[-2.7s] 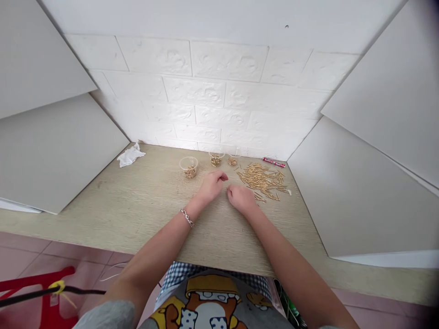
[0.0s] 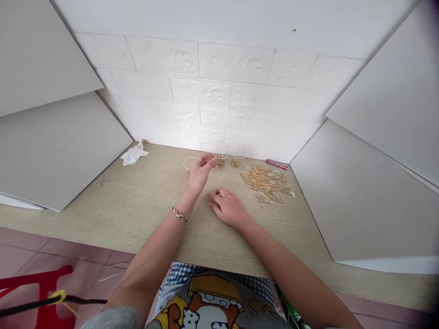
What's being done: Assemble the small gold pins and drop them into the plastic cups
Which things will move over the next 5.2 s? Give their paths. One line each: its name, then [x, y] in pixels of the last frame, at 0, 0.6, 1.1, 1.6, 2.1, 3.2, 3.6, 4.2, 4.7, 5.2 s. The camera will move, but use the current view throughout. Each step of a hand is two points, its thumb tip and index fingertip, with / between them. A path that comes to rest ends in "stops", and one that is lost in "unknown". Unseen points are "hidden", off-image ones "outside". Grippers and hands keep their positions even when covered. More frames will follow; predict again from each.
left hand: [216, 159]/[215, 157] [211, 156]/[210, 159] [218, 161]/[219, 162] [223, 164]/[223, 167] [225, 167]/[223, 168] [234, 178]/[231, 177] [233, 177]/[230, 173] [236, 181]/[235, 178] [234, 183]/[235, 179] [234, 183]/[232, 179]
right hand: [211, 204]/[208, 195] [241, 161]/[235, 153] [227, 164]/[233, 164] [225, 154]/[233, 159] [237, 141]/[236, 155] [242, 174]/[230, 177] [248, 172]/[230, 175] [234, 183]/[232, 177] [235, 183]/[231, 179] [234, 182]/[230, 180]

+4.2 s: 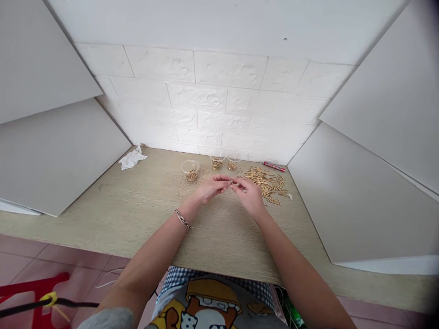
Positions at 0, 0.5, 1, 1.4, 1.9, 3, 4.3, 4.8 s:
right hand: [231, 186]/[229, 180] [232, 186]/[229, 181] [232, 185]/[227, 183] [233, 186]/[228, 180] [234, 186]/[230, 179] [240, 179]/[238, 187] [237, 182]/[234, 183] [237, 182]/[234, 182]

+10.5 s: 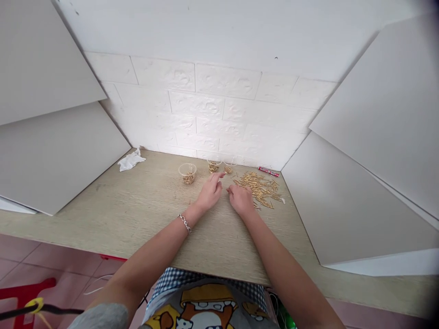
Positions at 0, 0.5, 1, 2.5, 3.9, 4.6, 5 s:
left hand: [219, 184]/[226, 175] [219, 186]/[229, 179] [229, 189]/[229, 190] [226, 184]/[228, 184] stops

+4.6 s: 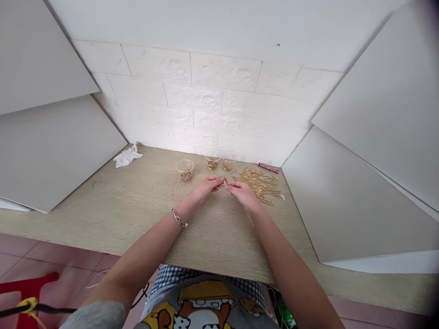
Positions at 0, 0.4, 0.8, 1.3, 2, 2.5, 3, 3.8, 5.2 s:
right hand: [225, 187]/[224, 188] [224, 187]/[223, 188] [226, 185]/[223, 188] [225, 189]/[222, 189] [224, 190]/[222, 191] [235, 179]/[233, 187] [235, 185]/[234, 190] [230, 181]/[229, 183] [231, 180]/[229, 183]

